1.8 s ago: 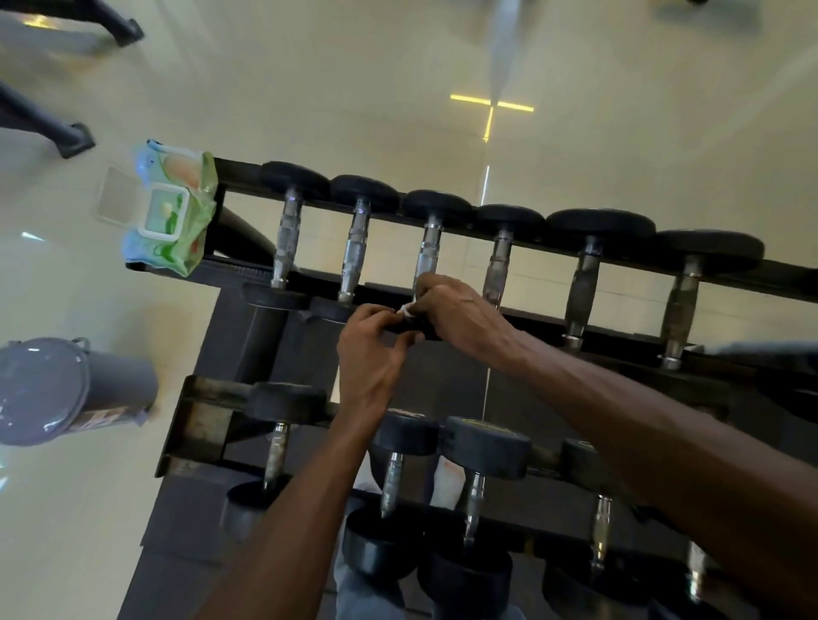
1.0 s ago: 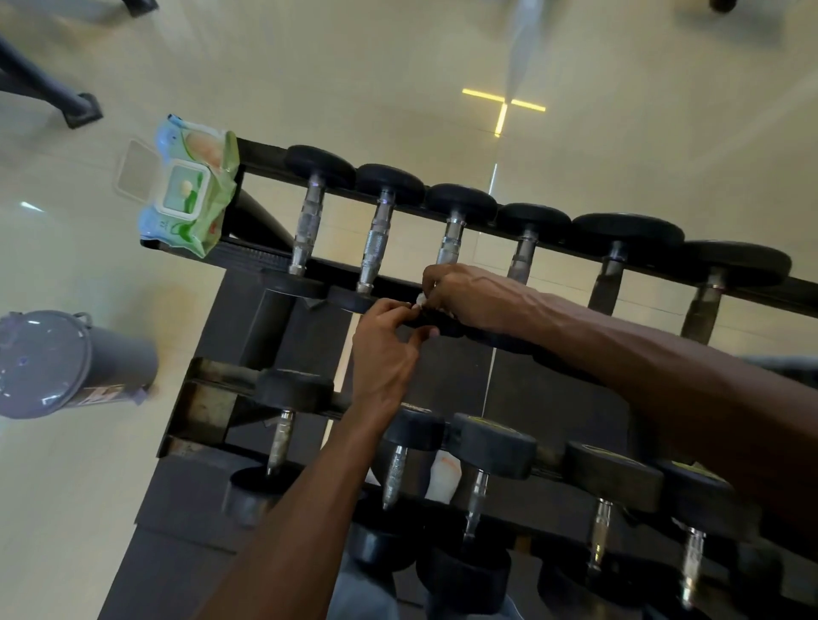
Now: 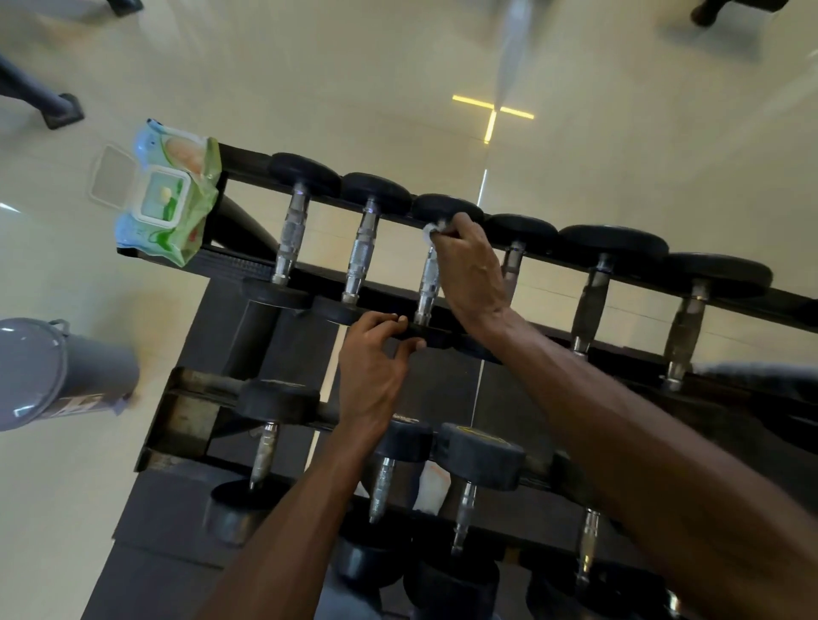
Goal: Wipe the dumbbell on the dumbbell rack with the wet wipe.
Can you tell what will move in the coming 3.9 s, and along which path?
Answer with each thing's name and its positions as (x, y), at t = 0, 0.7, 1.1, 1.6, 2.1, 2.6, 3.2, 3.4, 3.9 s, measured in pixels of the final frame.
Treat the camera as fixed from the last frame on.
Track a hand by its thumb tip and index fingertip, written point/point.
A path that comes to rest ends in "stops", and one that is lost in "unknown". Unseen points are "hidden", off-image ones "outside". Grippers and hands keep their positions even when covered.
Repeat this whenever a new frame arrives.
crumpled white wet wipe: (431, 230) (446, 227) (430, 257) (409, 294) (422, 307) (451, 276) (440, 281) (440, 285) (425, 284)
left hand: (422, 339)/(408, 326) (424, 341)/(409, 327) (423, 340)/(408, 326) (424, 341)/(410, 326) (424, 341)/(409, 323) (433, 337)/(442, 324) (416, 346)/(435, 321) (418, 350)/(434, 320) (416, 345)/(413, 325)
right hand: (442, 249)/(437, 241) (449, 244)/(440, 245) (428, 267)/(422, 260) (412, 298)/(411, 292) (441, 304)/(427, 303) (459, 282)/(458, 272) (449, 284)/(446, 273) (447, 288)/(445, 276) (423, 285)/(419, 281)

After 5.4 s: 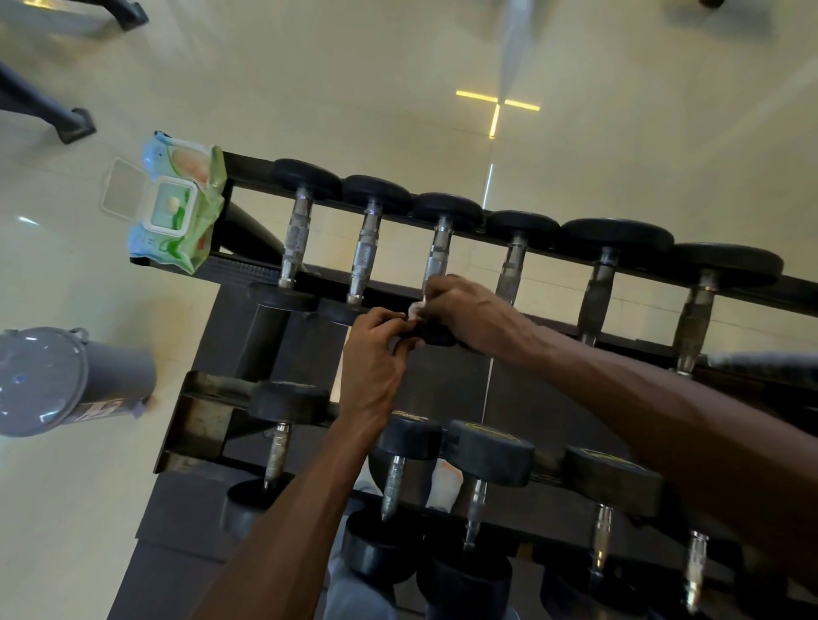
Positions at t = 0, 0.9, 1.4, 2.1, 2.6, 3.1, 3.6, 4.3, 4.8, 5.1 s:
crumpled white wet wipe: (417, 309) (426, 226) (452, 231) (434, 246) (408, 312) (446, 302) (510, 298) (491, 328) (495, 329) (500, 330)
left hand: (420, 341)/(413, 327) (419, 341)/(412, 329) (421, 342)/(413, 330) (420, 339)/(413, 328) (419, 341)/(412, 326) (420, 340)/(412, 326) (495, 360)/(484, 332) (495, 356)/(488, 345) (510, 357)/(491, 342) (505, 358)/(495, 346)
right hand: (421, 322)/(420, 322) (445, 236)/(435, 226) (456, 230)/(461, 229) (444, 249)/(442, 251) (419, 316)/(411, 314) (461, 301)/(450, 302) (515, 299)/(505, 286) (489, 336)/(496, 339) (503, 331)/(501, 337) (505, 341)/(504, 344)

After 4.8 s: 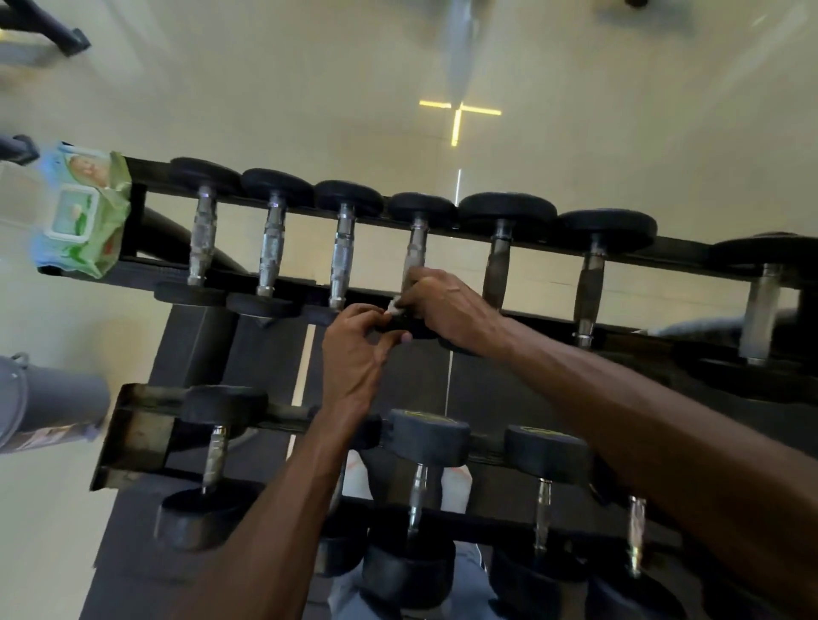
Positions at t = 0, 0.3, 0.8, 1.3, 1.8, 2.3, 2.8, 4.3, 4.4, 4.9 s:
crumpled white wet wipe: (395, 307) (397, 306) (403, 273) (405, 250) (403, 225) (425, 228) (417, 244) (427, 268) (425, 272) (397, 287)
left hand: (410, 332)/(393, 319) (406, 334)/(396, 323) (406, 331)/(394, 322) (407, 329)/(394, 321) (405, 331)/(393, 323) (405, 329)/(394, 322) (405, 330)/(393, 322) (404, 337)/(424, 313) (396, 340)/(416, 314) (399, 335)/(393, 318)
right hand: (402, 307)/(404, 314) (399, 315)/(406, 320) (399, 267)/(409, 275) (403, 249)/(410, 255) (417, 232)/(410, 231) (423, 234)/(425, 229) (419, 249)/(415, 244) (437, 271)/(432, 263) (433, 277)/(430, 268) (393, 288)/(398, 292)

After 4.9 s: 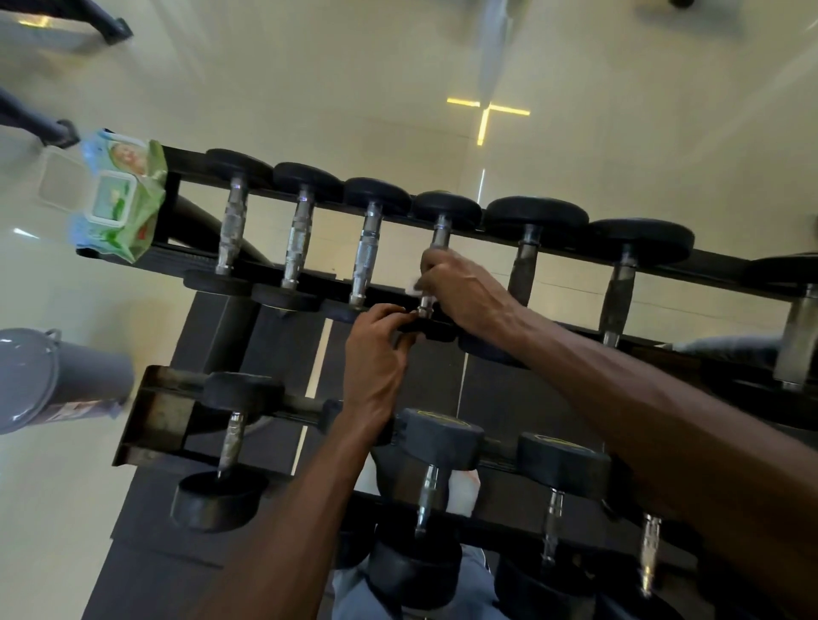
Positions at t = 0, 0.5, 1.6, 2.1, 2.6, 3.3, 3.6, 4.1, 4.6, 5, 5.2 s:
crumpled white wet wipe: (421, 288) (415, 306) (429, 255) (417, 301) (421, 293) (425, 226) (436, 222) (447, 232) (429, 221) (407, 296) (435, 240)
right hand: (417, 289)/(421, 292) (430, 308)/(421, 308) (435, 259)/(436, 268) (415, 309)/(422, 317) (438, 297)/(426, 294) (437, 233)/(430, 232) (443, 226)/(444, 225) (447, 236)/(450, 233) (435, 241)/(428, 234) (410, 306)/(412, 305) (444, 245)/(437, 235)

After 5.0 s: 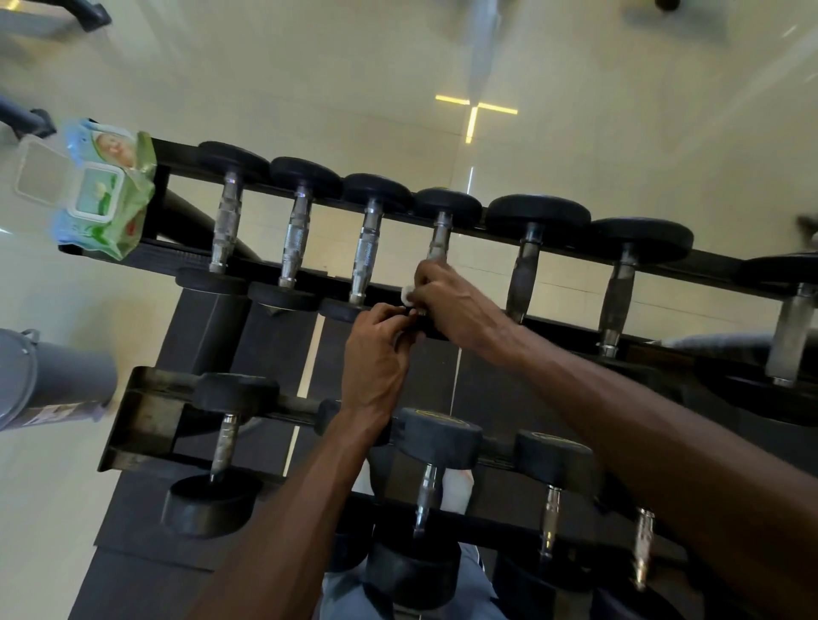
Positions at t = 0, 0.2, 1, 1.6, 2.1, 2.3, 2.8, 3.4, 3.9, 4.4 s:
crumpled white wet wipe: (409, 295) (437, 239) (527, 302) (514, 326) (516, 315) (508, 322) (510, 323) (513, 321) (515, 319) (519, 323)
left hand: (419, 333)/(415, 322) (420, 334)/(414, 322) (527, 369)/(497, 330) (523, 369)/(498, 334) (522, 367)/(497, 331) (518, 368)/(495, 330) (522, 368)/(498, 333) (526, 363)/(510, 333) (530, 363)/(508, 334) (525, 363)/(503, 336)
right hand: (412, 305)/(413, 304) (446, 243)/(439, 233) (530, 305)/(521, 295) (518, 336)/(519, 337) (530, 319)/(521, 312) (516, 328)/(508, 325) (525, 324)/(515, 326) (510, 343)/(523, 339) (520, 328)/(525, 329) (523, 331)/(519, 337)

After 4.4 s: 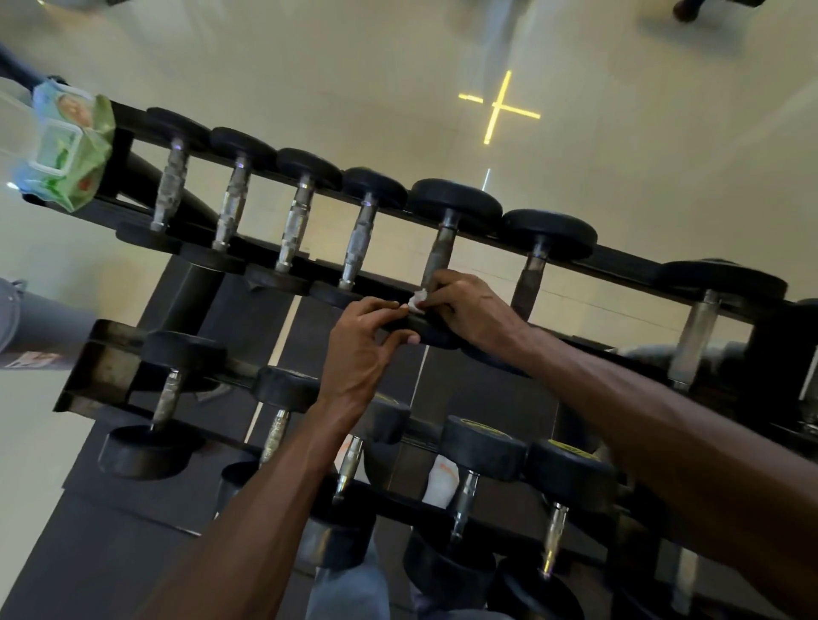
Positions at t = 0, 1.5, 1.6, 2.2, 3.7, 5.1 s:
crumpled white wet wipe: (418, 300) (456, 224) (454, 223) hidden (465, 271) (422, 296)
left hand: (417, 337)/(403, 312) (417, 337)/(405, 313) (417, 336)/(406, 313) (418, 335)/(404, 312) (443, 343)/(447, 331) (404, 335)/(404, 308)
right hand: (418, 307)/(419, 314) (449, 244)/(445, 244) (448, 252)/(449, 241) (431, 246)/(428, 239) (468, 276)/(470, 268) (432, 300)/(424, 298)

